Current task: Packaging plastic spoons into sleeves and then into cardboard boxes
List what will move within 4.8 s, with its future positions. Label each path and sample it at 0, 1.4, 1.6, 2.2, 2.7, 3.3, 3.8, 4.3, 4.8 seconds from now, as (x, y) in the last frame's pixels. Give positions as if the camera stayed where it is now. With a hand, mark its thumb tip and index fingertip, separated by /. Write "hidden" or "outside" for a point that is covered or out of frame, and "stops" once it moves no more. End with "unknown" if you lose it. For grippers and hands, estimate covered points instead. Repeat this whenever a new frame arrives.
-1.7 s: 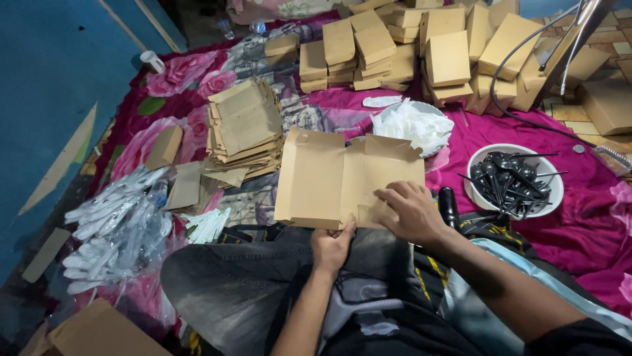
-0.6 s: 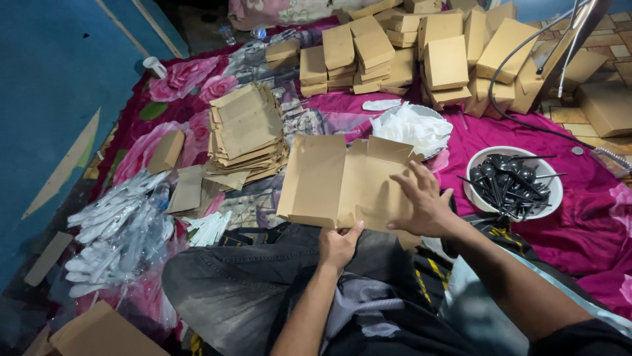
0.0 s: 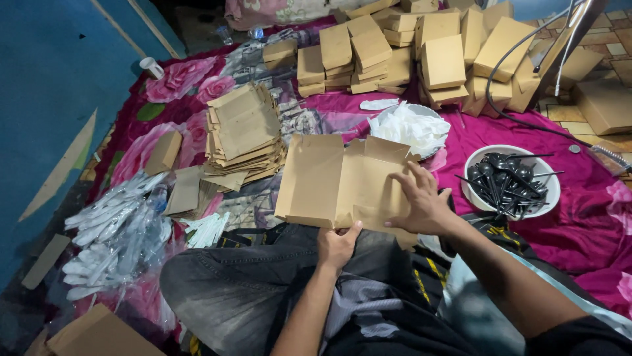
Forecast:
brown cardboard box blank: (349, 184) (393, 204) (365, 222) (381, 213) (388, 207) (379, 193) (368, 192) (364, 194) (362, 194)
left hand: (361, 218)/(352, 228) (329, 209)/(330, 186) (337, 183)/(357, 169) (380, 178)/(386, 165) (360, 268)/(355, 248) (367, 228)/(363, 228) (355, 224)/(323, 215) (349, 229)/(341, 231) (357, 233)/(349, 234)
right hand: (386, 227)/(391, 176) (441, 169)/(408, 159) (495, 155)/(417, 155) (414, 191)/(424, 145) (446, 177)/(442, 148) (425, 179)/(433, 147) (381, 222)/(381, 211) (379, 225)/(385, 205) (380, 228)/(386, 184)

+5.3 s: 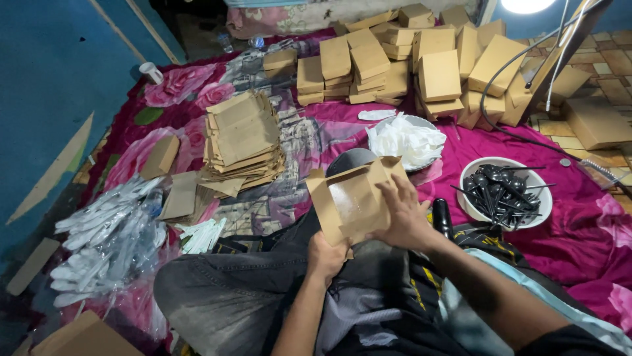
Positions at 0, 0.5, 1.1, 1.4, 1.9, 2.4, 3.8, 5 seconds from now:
brown cardboard box blank: (360, 202) (361, 202) (363, 201) (361, 200) (362, 201) (367, 196) (388, 198) (388, 197)
left hand: (353, 239)/(345, 239) (354, 238)/(344, 239) (351, 237)/(343, 238) (352, 238)/(343, 240) (350, 238)/(338, 235) (334, 248)/(335, 230) (360, 236)/(366, 234) (360, 241)/(358, 226)
right hand: (368, 237)/(376, 186) (377, 236)/(381, 182) (362, 240)/(369, 184) (368, 239)/(373, 183) (362, 235)/(359, 204) (365, 231)/(361, 222) (365, 237)/(380, 221) (367, 238)/(382, 221)

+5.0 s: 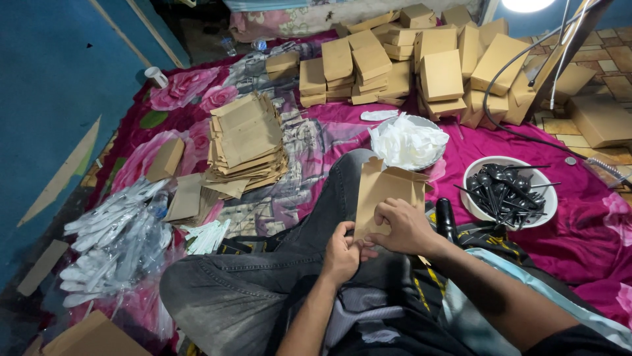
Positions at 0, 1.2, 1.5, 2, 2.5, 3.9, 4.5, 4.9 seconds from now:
brown cardboard box blank: (389, 198) (388, 197) (388, 198) (373, 205) (371, 202) (363, 198) stops
left hand: (361, 241)/(360, 227) (366, 242)/(360, 227) (368, 241)/(360, 229) (321, 233)/(316, 225) (349, 230)/(344, 224) (362, 231)/(357, 229) (365, 231)/(364, 238) (369, 231)/(368, 236)
right hand: (368, 239)/(383, 222) (372, 246)/(380, 224) (374, 240)/(378, 223) (376, 264)/(376, 229) (373, 248)/(374, 236) (371, 242)/(380, 237) (373, 235)/(379, 230) (378, 237)/(381, 234)

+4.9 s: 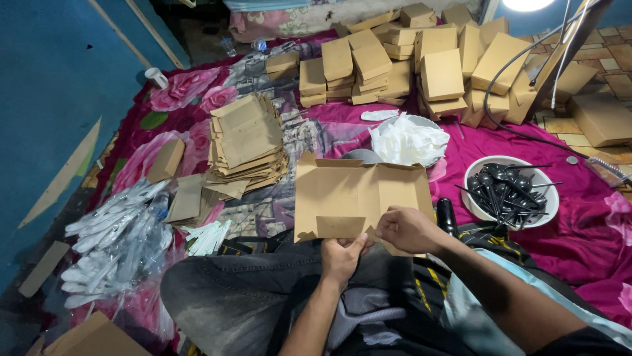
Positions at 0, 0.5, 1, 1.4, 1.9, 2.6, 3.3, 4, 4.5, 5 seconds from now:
brown cardboard box blank: (363, 200) (364, 200) (363, 202) (362, 202) (343, 198) (343, 199) (341, 199) (341, 200) (326, 200) (327, 201)
left hand: (370, 231)/(369, 237) (371, 234)/(369, 236) (368, 233)/(368, 235) (368, 233)/(368, 235) (341, 228)/(334, 229) (362, 233)/(356, 239) (364, 233)/(360, 244) (364, 233)/(361, 233) (344, 231)/(338, 227) (347, 231)/(340, 225)
right hand: (379, 237)/(382, 234) (373, 242)/(378, 217) (375, 242)/(378, 214) (374, 245)/(377, 214) (381, 255)/(379, 222) (373, 237)/(376, 223) (375, 244)/(378, 213) (377, 242)/(385, 215) (396, 245)/(396, 230) (392, 233)/(394, 216)

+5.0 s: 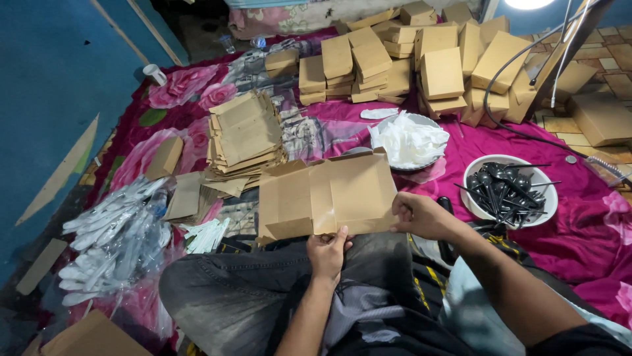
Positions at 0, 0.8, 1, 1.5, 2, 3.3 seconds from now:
brown cardboard box blank: (327, 198) (297, 206) (268, 215) (254, 229) (274, 238) (288, 251)
left hand: (346, 228)/(339, 222) (313, 237)/(307, 233) (303, 245)/(297, 235) (300, 265)/(291, 249) (298, 264)/(301, 263) (320, 270)/(327, 262)
right hand: (392, 229)/(394, 213) (367, 227)/(361, 210) (340, 212)/(336, 195) (326, 223)/(322, 209) (333, 224)/(331, 226) (318, 266)/(309, 224)

